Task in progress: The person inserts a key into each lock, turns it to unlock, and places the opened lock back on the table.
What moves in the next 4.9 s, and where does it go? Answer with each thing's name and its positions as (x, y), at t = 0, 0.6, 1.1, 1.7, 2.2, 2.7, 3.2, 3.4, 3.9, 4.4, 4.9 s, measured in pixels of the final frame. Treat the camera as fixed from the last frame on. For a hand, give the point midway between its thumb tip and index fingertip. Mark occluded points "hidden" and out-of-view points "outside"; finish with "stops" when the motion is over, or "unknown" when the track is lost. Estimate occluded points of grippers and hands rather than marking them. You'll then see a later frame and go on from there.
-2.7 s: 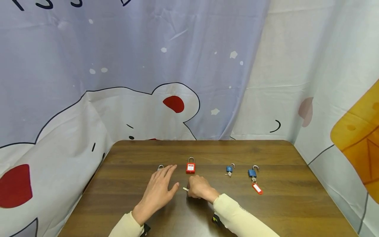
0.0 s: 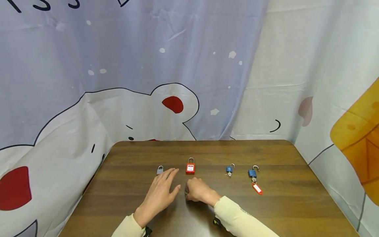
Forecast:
single silver key: (187, 192) (191, 190) (194, 188) (205, 178) (218, 168) (223, 163) (222, 161) (221, 162) (220, 164) (218, 165) (216, 166)
left hand: (178, 176) (178, 176) (178, 175) (181, 169) (189, 164) (201, 160) (211, 160) (214, 161) (215, 163) (212, 164) (209, 165)
right hand: (188, 194) (190, 194) (195, 188) (207, 179) (219, 169) (224, 164) (224, 161) (223, 162) (220, 164) (219, 159) (219, 164)

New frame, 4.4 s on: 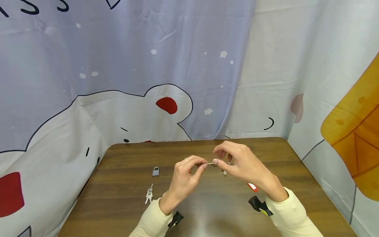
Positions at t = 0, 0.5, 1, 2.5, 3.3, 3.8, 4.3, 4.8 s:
red padlock: (185, 168) (185, 168) (185, 168) (185, 168) (191, 162) (189, 162) (189, 163) (188, 165)
left hand: (205, 163) (202, 164) (202, 168) (185, 161) (186, 167) (186, 167) (186, 168) (185, 165)
right hand: (212, 158) (212, 163) (209, 171) (216, 165) (217, 167) stops

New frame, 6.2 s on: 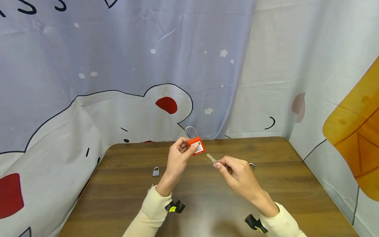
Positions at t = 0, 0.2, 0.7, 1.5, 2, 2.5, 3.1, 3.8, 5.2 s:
red padlock: (197, 145) (197, 145) (192, 145) (195, 150) (198, 154) (202, 158) (206, 161) (207, 171) (209, 180)
single silver key: (212, 159) (210, 160) (206, 162) (205, 163) (207, 166) (208, 170) (213, 172) (209, 183) (208, 191)
left hand: (194, 144) (193, 144) (188, 143) (191, 147) (194, 153) (198, 157) (202, 159) (205, 169) (207, 178)
right hand: (214, 167) (212, 168) (208, 169) (207, 171) (207, 171) (208, 172) (211, 173) (219, 158) (207, 167)

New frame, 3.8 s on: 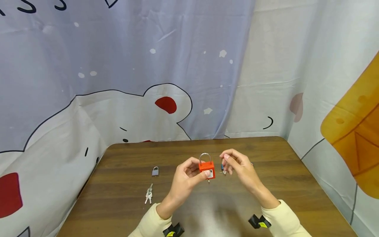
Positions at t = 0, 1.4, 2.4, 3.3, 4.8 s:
red padlock: (207, 169) (208, 179) (211, 183) (201, 174) (193, 170)
single silver key: (209, 181) (207, 190) (211, 196) (201, 185) (194, 180)
left hand: (205, 168) (207, 177) (209, 181) (200, 171) (191, 166)
right hand: (219, 157) (206, 166) (205, 159) (210, 154) (212, 183)

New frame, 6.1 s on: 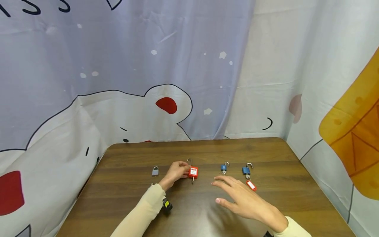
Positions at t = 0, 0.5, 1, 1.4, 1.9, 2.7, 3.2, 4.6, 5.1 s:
red padlock: (193, 171) (192, 163) stops
left hand: (188, 165) (189, 164) (195, 164) (193, 163) (178, 160) (156, 159) unknown
right hand: (211, 190) (211, 186) (210, 175) (208, 168) (199, 166) (170, 172) (159, 177) (150, 189) (150, 191)

